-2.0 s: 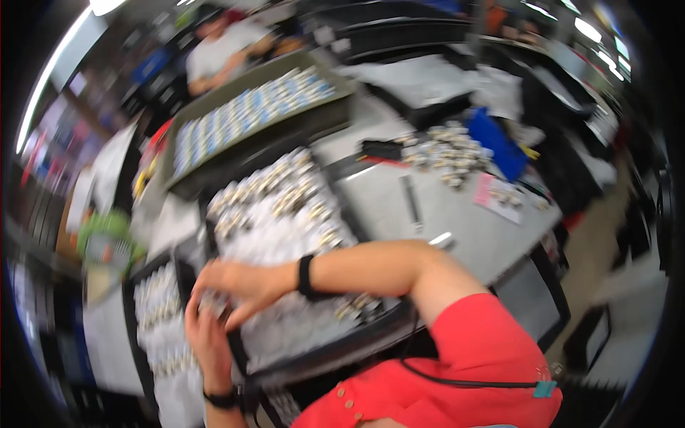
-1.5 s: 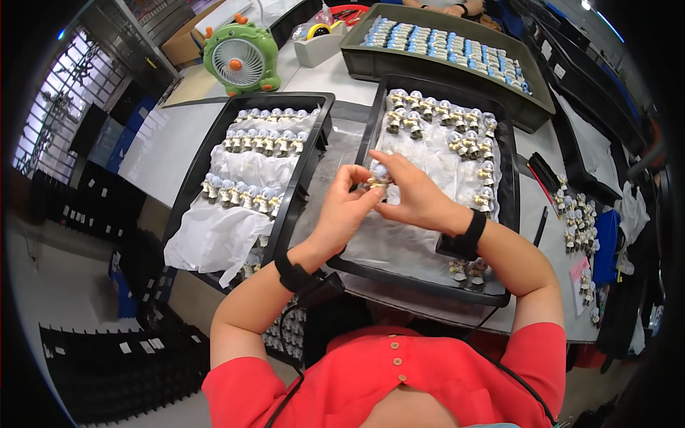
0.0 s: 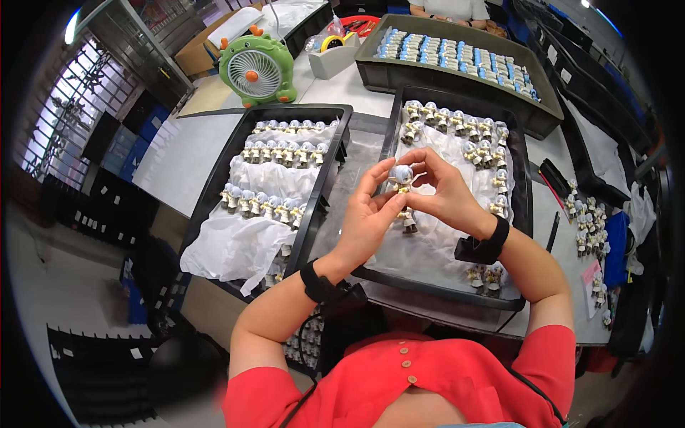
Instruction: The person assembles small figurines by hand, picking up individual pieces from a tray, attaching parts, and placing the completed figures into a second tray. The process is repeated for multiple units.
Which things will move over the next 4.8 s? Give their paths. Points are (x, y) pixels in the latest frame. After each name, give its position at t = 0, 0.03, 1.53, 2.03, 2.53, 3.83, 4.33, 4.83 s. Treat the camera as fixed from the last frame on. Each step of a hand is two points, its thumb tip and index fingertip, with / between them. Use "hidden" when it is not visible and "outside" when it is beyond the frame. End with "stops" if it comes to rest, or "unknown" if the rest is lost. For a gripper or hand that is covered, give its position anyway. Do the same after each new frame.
small white figurine with pale blue hair: (401, 182) (402, 181) (390, 188) (390, 198) (392, 191) (387, 187) (390, 194) (387, 193)
left hand: (404, 195)/(391, 157) (404, 196)/(391, 158) (394, 193)/(392, 164) (395, 206)/(385, 153) (373, 168)/(403, 162) (372, 171)/(390, 161) (385, 178)/(400, 168) (385, 177)/(398, 166)
right hand: (405, 195)/(403, 162) (405, 195)/(402, 163) (398, 210)/(393, 176) (395, 217)/(392, 178) (393, 223)/(393, 168) (394, 217)/(397, 201) (398, 224)/(404, 214) (402, 215)/(404, 208)

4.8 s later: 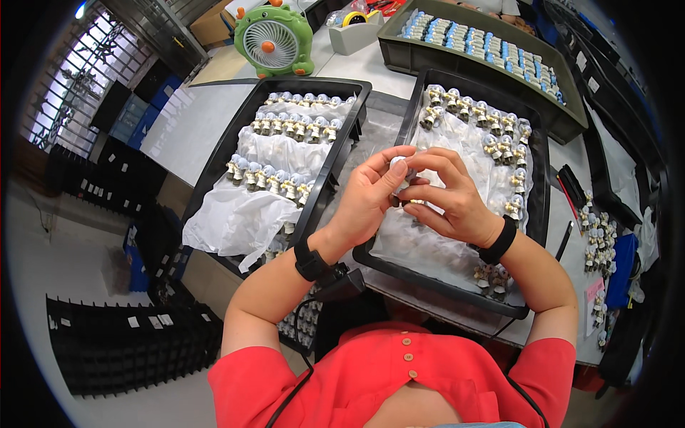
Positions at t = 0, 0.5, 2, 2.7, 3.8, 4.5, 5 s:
small white figurine with pale blue hair: (400, 179) (406, 179) (423, 214) (425, 224) (428, 233) stops
small flat red piece: hidden hidden (479, 213) (428, 235) (431, 246) (432, 240) (434, 241)
left hand: (399, 161)/(415, 151) (401, 158)/(415, 148) (422, 191)/(439, 189) (426, 199)/(443, 199) (437, 211)/(450, 213) stops
right hand: (414, 204)/(417, 197) (436, 176)/(435, 174) (487, 226)/(484, 208) (437, 239)/(435, 230) (442, 252)/(437, 243) stops

